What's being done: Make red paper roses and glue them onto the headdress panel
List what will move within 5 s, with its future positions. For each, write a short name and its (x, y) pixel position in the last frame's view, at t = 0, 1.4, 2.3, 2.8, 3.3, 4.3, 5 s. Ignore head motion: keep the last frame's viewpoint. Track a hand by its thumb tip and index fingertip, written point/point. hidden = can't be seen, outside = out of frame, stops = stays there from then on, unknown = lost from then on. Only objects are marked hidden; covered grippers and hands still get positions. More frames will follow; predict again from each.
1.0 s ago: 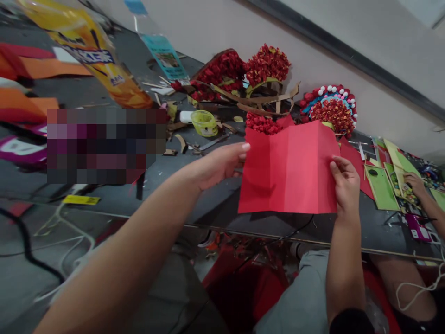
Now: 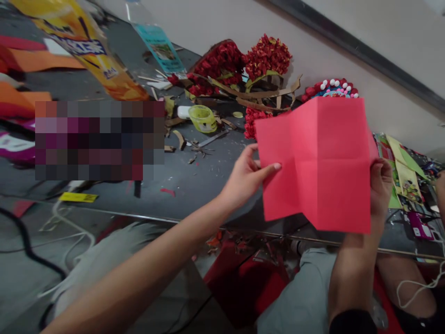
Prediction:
red paper sheet: (318, 162) (295, 160) (289, 173) (290, 170) (280, 173) (277, 177) (280, 169)
left hand: (281, 166)/(268, 150) (278, 175)/(278, 166) (269, 174)/(266, 177) (284, 178)/(286, 176) (264, 166)/(266, 173) (282, 169)/(268, 139) (244, 143)/(260, 137)

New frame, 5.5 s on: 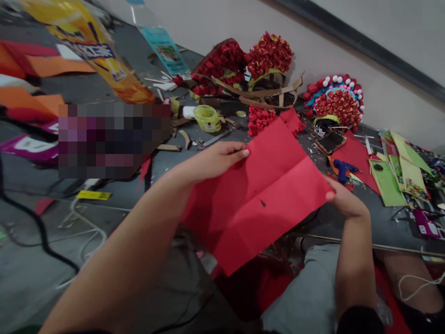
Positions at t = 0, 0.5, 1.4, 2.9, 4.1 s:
red paper sheet: (256, 193) (240, 228) (259, 196) (262, 219) (271, 218)
left hand: (255, 153)/(245, 163) (262, 175)/(268, 177) (249, 149)/(247, 149) (275, 177)/(276, 180) (279, 180)/(277, 183)
right hand: (323, 193)/(308, 181) (287, 178)/(285, 178) (311, 169)/(312, 168) (281, 179)/(278, 181) (292, 181)/(288, 185)

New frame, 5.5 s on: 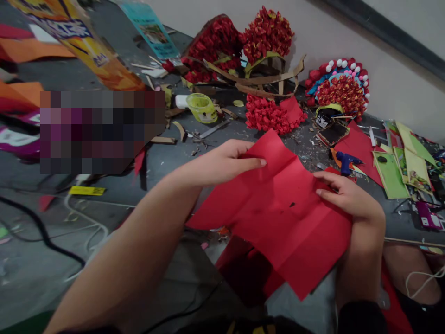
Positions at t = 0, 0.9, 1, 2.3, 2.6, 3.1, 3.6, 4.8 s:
red paper sheet: (278, 210) (276, 229) (274, 229) (276, 214) (277, 205) (278, 198) (286, 201) (304, 193)
left hand: (268, 165)/(267, 169) (282, 175)/(287, 177) (280, 177)/(282, 181) (274, 156)/(263, 167) (265, 149)/(248, 164) (248, 133)/(243, 149) unknown
right hand: (317, 191)/(307, 176) (294, 181)/(287, 184) (290, 182)/(285, 186) (299, 177)/(299, 185) (301, 174)/(303, 183) (312, 169)/(314, 178) (313, 167)/(314, 173) (331, 174)/(335, 183)

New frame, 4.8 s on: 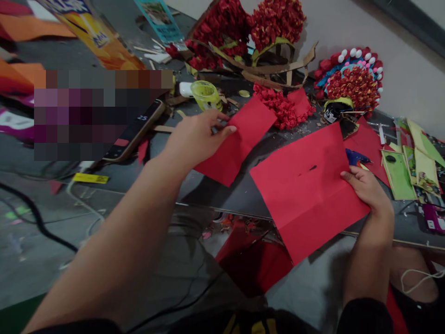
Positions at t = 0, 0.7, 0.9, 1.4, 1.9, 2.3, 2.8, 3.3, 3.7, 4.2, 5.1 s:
red paper sheet: (309, 190) (274, 215) (272, 217) (275, 232) (275, 197) (274, 196) (277, 196) (288, 193) (295, 171) (306, 135) (284, 161)
left hand: (233, 127)/(228, 122) (289, 172)/(288, 174) (288, 173)/(289, 173) (289, 179)/(288, 183) (286, 158)/(277, 160) (275, 149)/(248, 160) (274, 143)/(247, 157) (272, 153)/(269, 151) (265, 139)/(263, 127) (247, 115)/(242, 117) (261, 125)/(261, 126)
right hand: (339, 173)/(341, 182) (296, 184)/(295, 189) (294, 182)/(290, 187) (292, 183)/(289, 190) (301, 172)/(298, 177) (300, 174)/(305, 186) (305, 171)/(308, 183) (323, 163)/(322, 175) (341, 168)/(331, 165) (338, 153)/(332, 162) (312, 164)/(316, 176)

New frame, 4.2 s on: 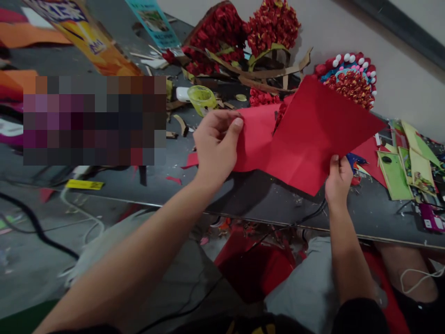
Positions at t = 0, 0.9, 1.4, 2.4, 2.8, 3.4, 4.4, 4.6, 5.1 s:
red paper sheet: (302, 137) (281, 164) (269, 207) (270, 216) (272, 207) (286, 182) (293, 159) (296, 156) (295, 153)
left hand: (243, 119)/(239, 120) (257, 129)/(258, 129) (285, 170)/(282, 171) (287, 182)/(287, 188) (287, 171)/(284, 175) (286, 161)/(267, 168) (270, 139)/(254, 163) (272, 136)/(257, 162) (271, 131)/(259, 156)
right hand: (334, 154)/(329, 163) (309, 166)/(313, 177) (299, 177)/(296, 176) (290, 186)/(290, 191) (296, 176)/(295, 180) (323, 159)/(323, 157) (326, 153)/(323, 172) (328, 151)/(324, 171) (331, 151)/(322, 168)

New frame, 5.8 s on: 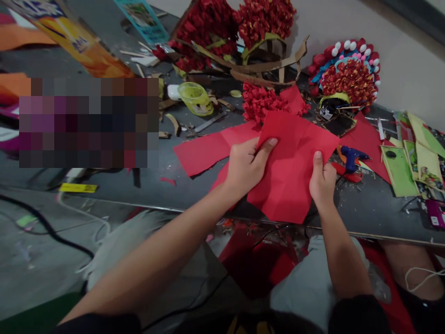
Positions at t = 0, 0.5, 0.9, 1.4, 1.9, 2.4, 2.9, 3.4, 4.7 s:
red paper sheet: (291, 165) (340, 162) (310, 159) (290, 152) (291, 157) (287, 196) (295, 193) (326, 175) (306, 180)
red paper strip: hidden (233, 141) (261, 183) (257, 191) (257, 191) (257, 191) (257, 191) (257, 191) (278, 151)
red paper square: hidden hidden hidden hidden hidden hidden hidden (282, 181) (264, 183)
left hand: (276, 141)/(262, 161) (235, 110)/(232, 116) (282, 156)/(281, 149) (284, 158)/(276, 154) (280, 154)/(270, 131) (281, 177)/(284, 181) (293, 170)/(293, 174) (283, 156)/(282, 146) (269, 135)/(269, 138)
right hand: (315, 152)/(316, 177) (366, 148)/(353, 149) (321, 154)/(312, 158) (304, 161)/(303, 162) (304, 162)/(301, 162) (290, 182)/(285, 185) (302, 176)/(296, 180) (338, 156)/(336, 151) (311, 170)/(323, 150)

